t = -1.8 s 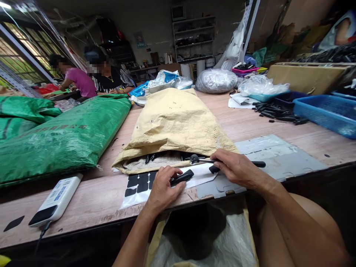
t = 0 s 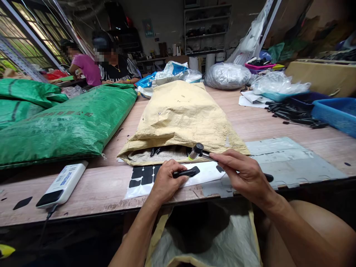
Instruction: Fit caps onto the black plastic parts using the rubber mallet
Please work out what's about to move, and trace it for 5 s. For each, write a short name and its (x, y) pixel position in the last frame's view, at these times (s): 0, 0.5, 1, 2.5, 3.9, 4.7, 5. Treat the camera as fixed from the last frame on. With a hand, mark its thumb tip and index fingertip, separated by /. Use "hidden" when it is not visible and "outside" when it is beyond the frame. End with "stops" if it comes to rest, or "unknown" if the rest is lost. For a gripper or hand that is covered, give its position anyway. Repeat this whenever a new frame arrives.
rubber mallet with black handle: (232, 164) (235, 165) (234, 165) (242, 161) stops
left hand: (186, 177)/(188, 172) (186, 175)/(189, 171) (185, 170)/(187, 168) (187, 173)/(190, 173) (184, 176)/(185, 180) (182, 172)/(185, 174) (183, 173)/(186, 174)
right hand: (220, 165)/(208, 157) (223, 162)/(211, 154) (221, 163)/(209, 156) (191, 180)/(194, 175) (187, 181)/(190, 179) (186, 183)/(192, 179) (184, 183)/(191, 180)

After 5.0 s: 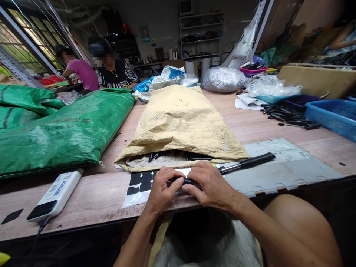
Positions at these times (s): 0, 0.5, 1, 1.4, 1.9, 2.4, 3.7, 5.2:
left hand: (183, 178)/(185, 179) (183, 177)/(185, 183) (187, 180)/(191, 179) (186, 180)/(189, 180) (183, 179)/(187, 179) (184, 182)/(189, 182) (170, 171)/(179, 175) (194, 182)/(194, 177)
right hand: (184, 189)/(191, 185) (184, 188)/(193, 186) (188, 185)/(192, 182) (188, 184)/(191, 184) (185, 189)/(190, 183) (188, 189)/(193, 184) (235, 165)/(234, 163) (230, 162)/(225, 161)

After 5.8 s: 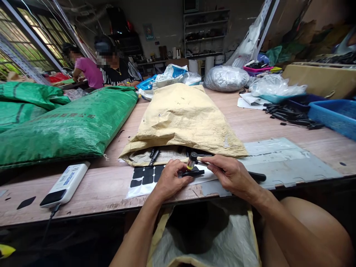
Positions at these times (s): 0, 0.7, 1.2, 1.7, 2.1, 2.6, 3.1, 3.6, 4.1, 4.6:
rubber mallet with black handle: (228, 169) (233, 167) (248, 161) (244, 160) (244, 161) (244, 160) (243, 160) (228, 165) (232, 165) (243, 159)
black plastic part: (154, 157) (154, 157) (154, 157) (154, 157) (154, 157) (153, 156) (189, 171) (187, 172) (188, 173) (185, 169)
left hand: (193, 177)/(192, 173) (192, 176)/(192, 172) (189, 179)/(188, 171) (195, 179)/(191, 173) (211, 242)/(210, 230) (158, 155)/(153, 156) (192, 173)/(190, 170) (190, 178)/(190, 172) (190, 178)/(190, 173) (186, 165)/(187, 175)
right hand: (211, 167)/(201, 160) (215, 167)/(204, 162) (226, 158)/(223, 156) (225, 159)/(223, 158) (224, 159)/(223, 158) (224, 159)/(222, 158) (225, 158)/(222, 157) (210, 166)/(200, 159) (209, 166)/(199, 161) (220, 157)/(215, 154)

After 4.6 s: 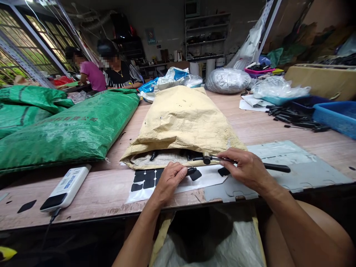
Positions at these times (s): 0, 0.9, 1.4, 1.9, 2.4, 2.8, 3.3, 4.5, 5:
rubber mallet with black handle: (247, 163) (243, 161) (246, 161) (245, 160) (245, 161) (242, 159) (229, 167) (251, 161) (249, 161)
black plastic part: (187, 172) (186, 172) (218, 249) hidden hidden hidden hidden hidden hidden
black plastic part: hidden hidden hidden hidden (175, 156) (192, 174) (191, 176) (190, 176) (188, 175)
left hand: (188, 168)/(189, 179) (184, 165)/(184, 182) (216, 248)/(212, 243) (200, 187)/(199, 190) (178, 159)/(175, 160) (191, 178)/(190, 173) (192, 179)/(192, 175) (189, 180)/(187, 172) (188, 179)/(186, 171)
right hand: (223, 160)/(218, 158) (221, 158)/(219, 156) (222, 154)/(220, 153) (222, 155)/(220, 154) (223, 156)/(220, 155) (222, 153)/(218, 150) (208, 167)/(199, 162) (227, 152)/(225, 148) (226, 153)/(224, 149)

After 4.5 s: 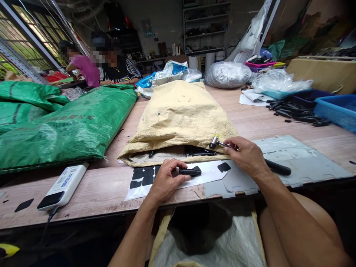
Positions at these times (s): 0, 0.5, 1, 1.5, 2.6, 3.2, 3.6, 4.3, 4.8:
rubber mallet with black handle: (250, 156) (249, 156) (249, 157) (249, 156) (240, 160) (232, 170) (240, 159) (247, 160) (248, 161)
black plastic part: (189, 172) (187, 171) (187, 171) (179, 172) (186, 173) (185, 173) (186, 172) (208, 229) hidden
left hand: (188, 176)/(186, 169) (187, 176)/(185, 168) (188, 174)/(182, 168) (186, 170)/(180, 168) (187, 177)/(188, 173) (187, 178)/(188, 173) (187, 177)/(188, 172) (207, 235)/(211, 223) (187, 186)/(189, 186)
right hand: (226, 147)/(224, 144) (226, 148)/(224, 145) (226, 148)/(223, 145) (226, 147)/(222, 145) (216, 150)/(211, 145) (204, 167)/(195, 161) (216, 152)/(211, 147) (221, 150)/(218, 147) (221, 150)/(218, 147)

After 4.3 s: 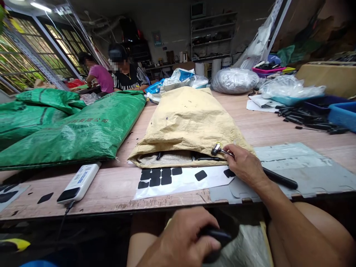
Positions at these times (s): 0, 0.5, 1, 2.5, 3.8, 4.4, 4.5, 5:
rubber mallet with black handle: (255, 167) (256, 167) (256, 167) (237, 182) (259, 167) stops
black plastic part: (159, 156) (159, 156) (158, 151) (192, 177) (196, 174) (198, 176) (204, 184) hidden
left hand: (213, 240)/(218, 228) (193, 190)/(195, 189) (164, 150)/(158, 151) (198, 180)/(195, 177) (193, 171)/(195, 176) (195, 173)/(194, 183) (202, 184)/(202, 191) (210, 243)/(208, 245)
right hand: (228, 155)/(225, 152) (228, 155)/(225, 152) (228, 155)/(225, 152) (208, 175)/(196, 168) (232, 152)/(225, 147) stops

